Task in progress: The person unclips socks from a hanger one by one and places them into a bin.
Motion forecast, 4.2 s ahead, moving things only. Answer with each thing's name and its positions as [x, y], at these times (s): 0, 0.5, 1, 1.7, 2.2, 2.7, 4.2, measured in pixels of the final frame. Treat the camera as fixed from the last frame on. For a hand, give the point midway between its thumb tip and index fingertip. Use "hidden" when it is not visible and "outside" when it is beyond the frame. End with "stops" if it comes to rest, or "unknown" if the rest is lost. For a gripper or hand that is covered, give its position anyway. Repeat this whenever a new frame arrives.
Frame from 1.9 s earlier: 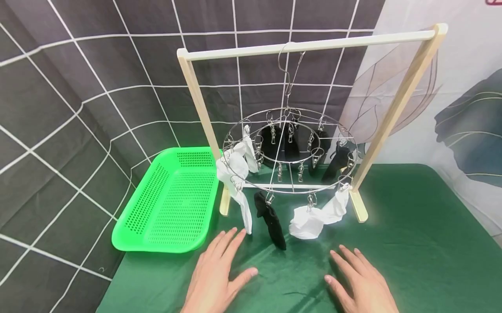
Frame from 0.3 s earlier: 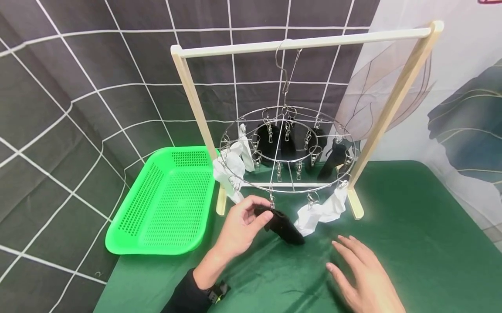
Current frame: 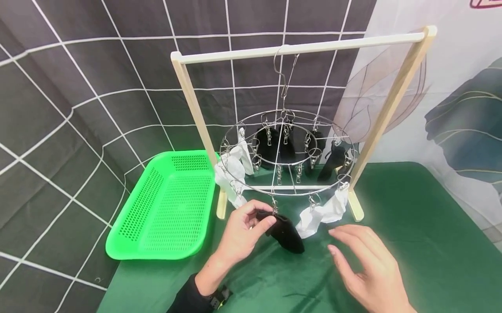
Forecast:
black sock: [284, 231] [284, 233] [286, 237] [282, 242] [192, 211] [172, 223] [162, 237]
left hand: [277, 218] [279, 220] [285, 223] [283, 235] [180, 202] [149, 210] [266, 194]
right hand: [332, 243] [287, 222] [280, 216] [285, 216] [284, 218] [282, 216] [275, 218]

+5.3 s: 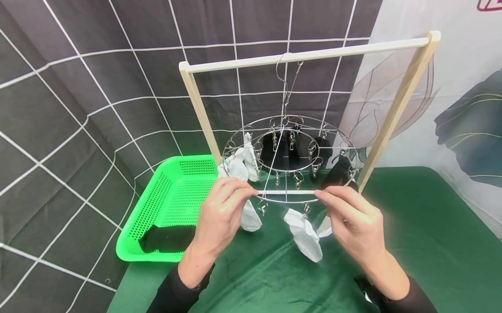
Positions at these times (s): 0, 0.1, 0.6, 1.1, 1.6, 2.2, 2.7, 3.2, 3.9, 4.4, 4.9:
white sock: [304, 235] [304, 235] [304, 235] [304, 235] [295, 244] [297, 247] [298, 249] [298, 255] [198, 218] [178, 228] [188, 236]
left hand: [256, 193] [255, 193] [271, 235] [279, 228] [290, 232] [289, 236] [292, 238] [290, 246] [184, 209] [155, 214] [195, 194]
right hand: [328, 197] [328, 198] [315, 203] [311, 206] [308, 207] [315, 210] [292, 218] [298, 219] [300, 219] [299, 220] [294, 221]

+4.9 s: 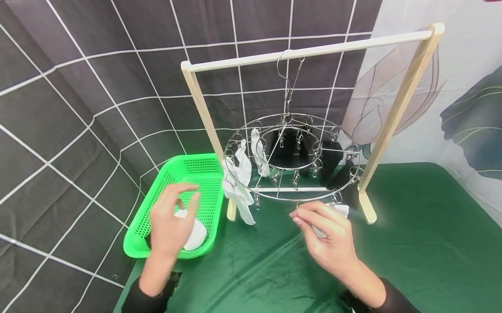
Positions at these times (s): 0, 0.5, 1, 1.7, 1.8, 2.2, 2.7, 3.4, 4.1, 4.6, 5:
white sock: [339, 212] [339, 212] [339, 212] [339, 212] [339, 212] [339, 212] [339, 212] [300, 247] [298, 249] [300, 251] [300, 254]
left hand: [198, 191] [292, 200] [283, 199] [260, 194] [259, 192] [253, 192] [260, 241] [293, 231] [293, 232] [295, 234] [297, 240]
right hand: [296, 218] [291, 218] [292, 219] [333, 191] [332, 193] [326, 198] [321, 201] [318, 203] [307, 213] [291, 218] [295, 217]

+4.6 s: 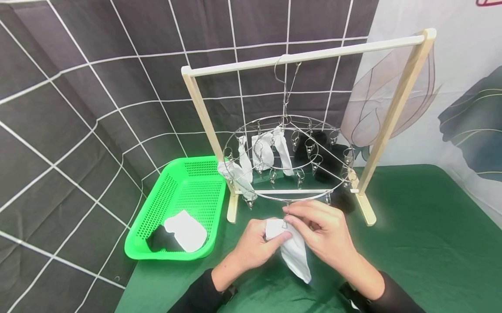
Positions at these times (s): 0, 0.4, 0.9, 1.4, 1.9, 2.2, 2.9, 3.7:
white sock: [293, 248] [293, 252] [243, 233] [171, 215] [168, 226] stops
left hand: [293, 234] [295, 241] [237, 219] [164, 211] [162, 200] [226, 191] [293, 198] [282, 201]
right hand: [288, 218] [292, 217] [296, 216] [294, 217] [295, 218] [294, 219] [292, 217] [351, 182]

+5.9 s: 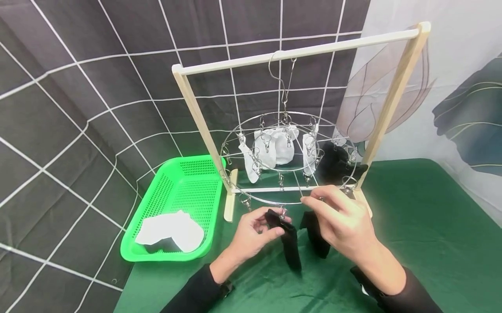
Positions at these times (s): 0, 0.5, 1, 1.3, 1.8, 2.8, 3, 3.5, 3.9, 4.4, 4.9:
black sock: [287, 238] [290, 245] [293, 246] [299, 250] [303, 251] [231, 231] [199, 221] [185, 232] stops
left hand: [287, 224] [285, 231] [288, 228] [292, 230] [295, 231] [219, 213] [186, 206] [163, 210] [161, 201] [259, 199] [284, 201]
right hand: [316, 201] [312, 198] [302, 208] [290, 214] [291, 219] [295, 219] [294, 219] [293, 220] [294, 220] [292, 221] [288, 222]

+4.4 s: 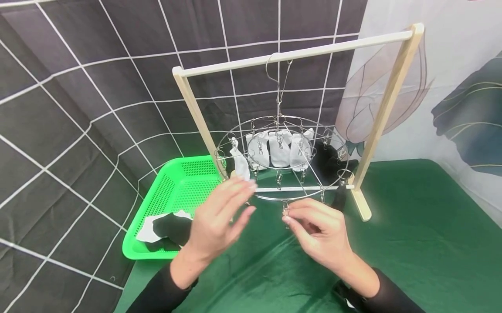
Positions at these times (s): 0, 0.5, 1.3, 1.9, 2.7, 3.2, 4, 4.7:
black sock: [339, 197] [339, 197] [339, 197] [339, 197] [339, 197] [286, 231] [288, 240] [290, 247]
left hand: [256, 197] [281, 199] [257, 196] [253, 195] [281, 221] [288, 220] [290, 223] [295, 228]
right hand: [288, 219] [285, 220] [324, 189] [324, 192] [316, 197] [309, 195] [288, 212] [286, 214]

